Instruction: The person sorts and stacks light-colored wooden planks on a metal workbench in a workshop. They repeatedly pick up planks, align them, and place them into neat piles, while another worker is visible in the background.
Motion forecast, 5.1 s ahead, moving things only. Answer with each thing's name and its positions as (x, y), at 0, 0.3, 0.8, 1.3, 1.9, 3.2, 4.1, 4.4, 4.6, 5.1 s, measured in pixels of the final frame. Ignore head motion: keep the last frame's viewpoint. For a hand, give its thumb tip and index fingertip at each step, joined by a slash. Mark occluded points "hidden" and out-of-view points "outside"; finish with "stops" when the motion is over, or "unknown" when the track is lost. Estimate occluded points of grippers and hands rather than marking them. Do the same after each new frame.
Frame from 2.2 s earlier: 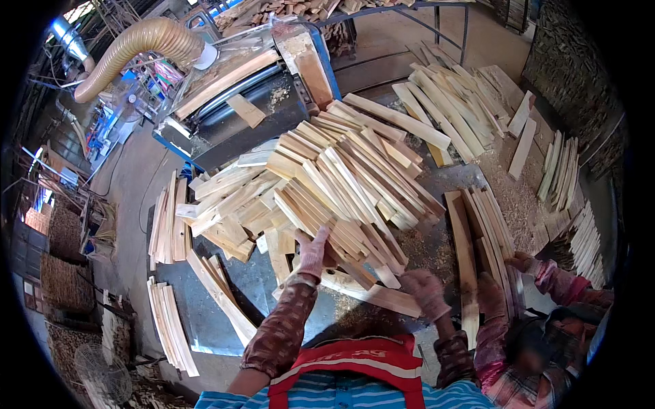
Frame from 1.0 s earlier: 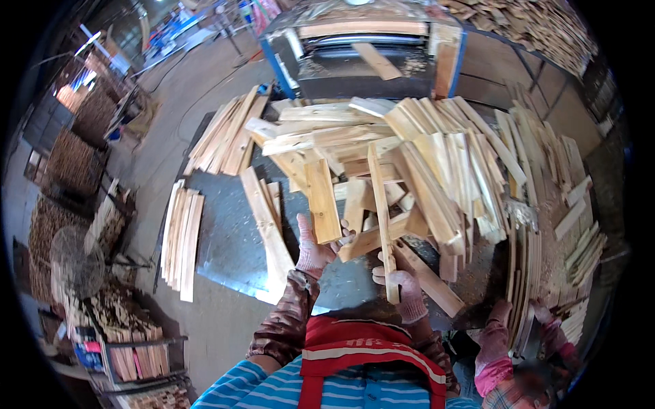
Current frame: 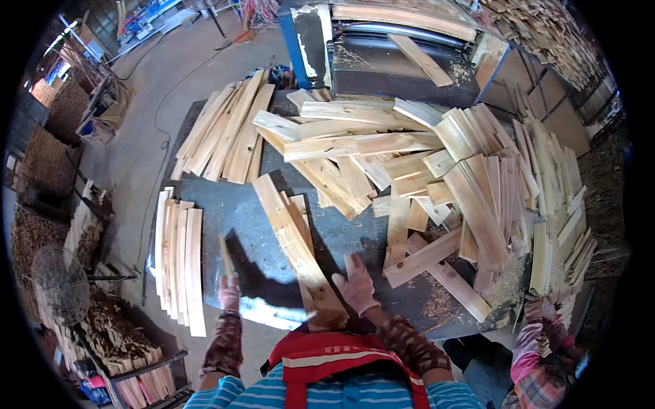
short tan plank: (225, 259) (202, 265) (194, 264) (195, 265) (195, 265) (195, 265) (195, 265) (195, 265) (195, 265) hidden
light wooden plank: (307, 176) (307, 176) (287, 184) (272, 208) (174, 176) (198, 146) hidden hidden hidden hidden
long golden plank: hidden hidden (299, 197) (289, 233) (289, 199) (286, 242) (287, 250) (307, 229) (292, 232) (297, 251)
long pale knotty plank: (338, 147) (338, 147) (338, 147) (338, 147) (338, 147) (373, 246) (355, 250) (301, 239) (275, 233) (202, 265)
left hand: (231, 279)/(225, 277) (202, 278)/(200, 279) (191, 260)/(180, 257) (267, 197)/(277, 197) (194, 156)/(202, 150) (288, 263)/(299, 259) (284, 267)/(295, 275) (310, 267)/(310, 264) (294, 261)/(291, 256) (202, 297)/(195, 294)
right hand: (334, 278)/(346, 256) (349, 216)/(363, 199) (316, 254)/(323, 253) (309, 265)/(307, 274) (326, 250)/(320, 243) (374, 292)/(372, 290) (362, 291)/(347, 297) (329, 280)/(331, 279) (323, 270)/(323, 264) (379, 190)/(374, 166)

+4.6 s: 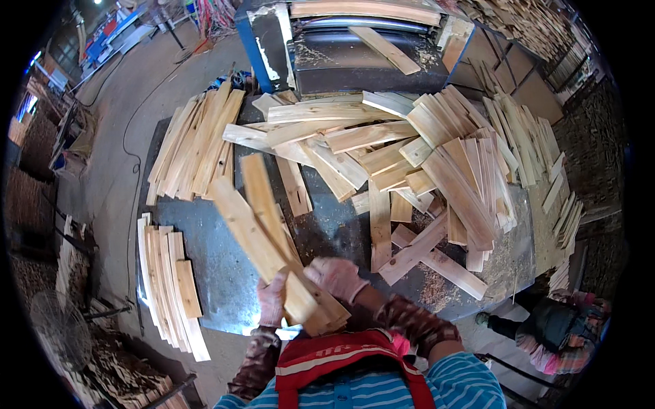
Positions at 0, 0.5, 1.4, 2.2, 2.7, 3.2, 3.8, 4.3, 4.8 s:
long golden plank: (278, 240) (279, 258) stops
long pale knotty plank: (262, 247) (194, 285) (197, 295) stops
long pale rough-edged plank: hidden (329, 162) (316, 196) (384, 256) (395, 283) (364, 267) (364, 268) (360, 268) (372, 269)
left hand: (285, 271)/(281, 265) (201, 317)/(193, 315) (254, 280)/(241, 262) (426, 217)/(414, 178) (446, 218)/(435, 181) (405, 218)/(387, 183) (362, 219)/(338, 190) (328, 261)/(306, 245) (279, 306)/(262, 311)
right hand: (316, 274)/(315, 269) (360, 185)/(352, 162) (353, 237)/(365, 225) (389, 305)/(384, 297) (393, 297)/(387, 292) (385, 297)/(382, 295) (387, 301)/(381, 293) (385, 304)/(378, 296) (403, 314)/(399, 305)

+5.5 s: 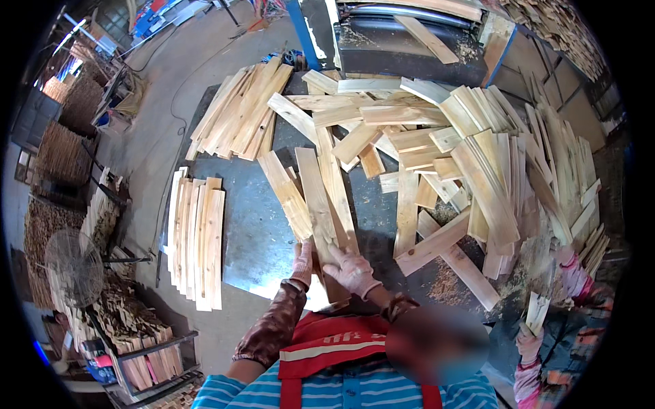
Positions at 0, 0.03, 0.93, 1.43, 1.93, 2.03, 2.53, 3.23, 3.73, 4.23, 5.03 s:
long pale rough-edged plank: (319, 220) (319, 220) (317, 220) (328, 229) stops
long light wooden plank: (337, 192) (337, 192) (337, 192) (337, 192) (335, 189) (336, 192) (300, 172) (267, 96) stops
smooth beige plank: hidden hidden hidden hidden hidden hidden hidden (306, 143) (295, 147) (291, 159) (266, 206)
long wide cream plank: hidden hidden hidden hidden hidden hidden (329, 136) (329, 136) (332, 134) (348, 192) (382, 235)
bundle of light planks: (297, 225) (298, 225) (300, 238) (301, 235) (302, 235) (302, 234) stops
left hand: (307, 239)/(309, 240) (307, 240)/(309, 241) (306, 249)/(300, 252) (304, 247)/(302, 247) (303, 244)/(298, 246) (300, 240)/(289, 237) (305, 201)/(305, 195) (321, 195)/(325, 192) (276, 181)/(309, 181) (286, 204)/(305, 205) (273, 246)/(272, 244)
right hand: (328, 272)/(336, 244) (327, 268)/(336, 241) (327, 277)/(334, 266) (348, 255)/(344, 264) (345, 236)/(354, 221) (346, 232)/(354, 220) (342, 201)/(349, 194) (328, 197)/(333, 191) (332, 173)/(345, 150) (372, 250)/(359, 244) (395, 255)/(370, 262)

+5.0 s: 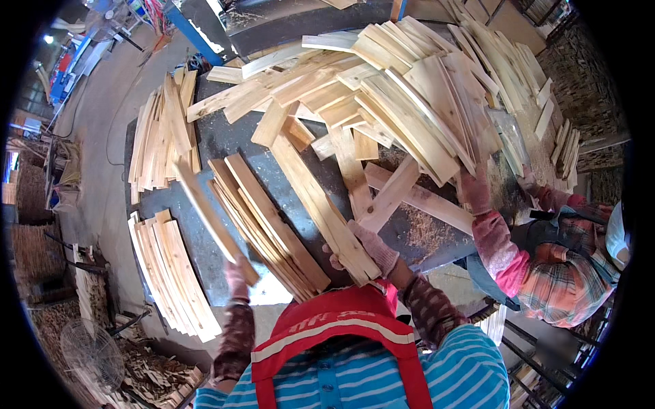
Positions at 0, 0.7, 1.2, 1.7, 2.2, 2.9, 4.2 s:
smooth beige plank: (215, 220) (188, 278) stops
long wide cream plank: (322, 210) (317, 211) (216, 184) (281, 182) (318, 178) (260, 191) (249, 194)
left hand: (239, 254)/(238, 251) (286, 225)/(264, 201) (222, 192)/(218, 168) (281, 166)/(285, 162) (275, 239)/(268, 228) (281, 229)/(293, 225) (232, 222)/(261, 217)
right hand: (353, 219)/(330, 235) (337, 231)/(318, 245) (294, 230)/(295, 198) (334, 230)/(333, 226) (355, 226)/(353, 223) (380, 165)/(386, 144) (435, 158)/(448, 137)

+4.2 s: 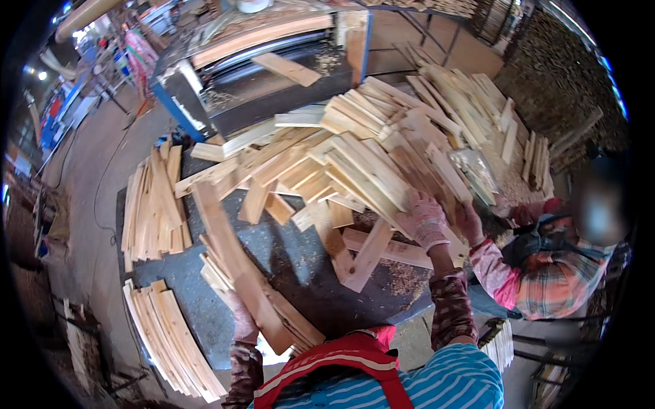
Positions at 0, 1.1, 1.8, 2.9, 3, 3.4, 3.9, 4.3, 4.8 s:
long wide cream plank: (241, 268) (366, 237) (385, 240) (233, 296) (231, 296) (234, 296) (241, 294) (210, 314) (190, 341)
pale pinkish plank: hidden (403, 193) (386, 198) (289, 283) (279, 282) (288, 301) hidden hidden hidden
yellowish wooden plank: hidden hidden hidden hidden hidden (287, 273) (269, 279) (289, 284) (289, 283)
left hand: (227, 292)/(253, 286) (359, 257)/(351, 243) (344, 235)/(366, 234) (236, 297)/(250, 288) (230, 293)/(249, 282) (225, 291)/(242, 286) (236, 296)/(241, 289) (200, 314)/(212, 294) (198, 352)/(195, 353)
right hand: (405, 214)/(414, 192) (354, 287)/(355, 261) (410, 261)/(410, 237) (316, 321)/(318, 295) (312, 322)/(314, 298) (321, 309)/(314, 303) (292, 305)/(287, 297) (316, 320)/(321, 299) (315, 302)/(323, 304)

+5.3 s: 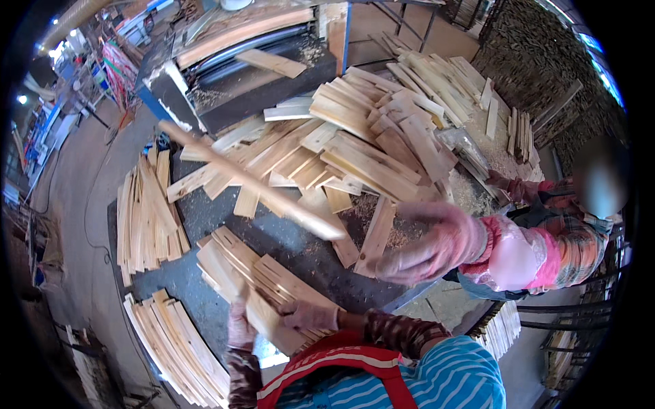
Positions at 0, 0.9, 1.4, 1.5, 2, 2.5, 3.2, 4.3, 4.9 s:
wide tan plank: hidden (345, 204) (287, 250) (285, 252) (223, 286) (209, 340) (212, 346) stops
medium cream plank: hidden (380, 158) (380, 158) (378, 157) (379, 180) (327, 245) (249, 280) (277, 280) (285, 293)
golden plank with dark knot: hidden hidden hidden hidden hidden hidden hidden (417, 190) (359, 231)
left hand: (237, 297)/(244, 287) (228, 311)/(214, 301) (288, 267)/(298, 257) (287, 271)/(296, 262) (237, 300)/(235, 288) (221, 355)/(220, 357) (230, 317)/(220, 309) (244, 283)/(277, 275) (284, 283)/(284, 275)
right hand: (284, 320)/(283, 319) (361, 231)/(353, 225) (381, 179)/(394, 168) (388, 172)/(402, 160) (394, 181)/(392, 186) (360, 237)/(357, 237) (287, 301)/(282, 298) (427, 223)/(415, 226) (400, 257)/(369, 264)

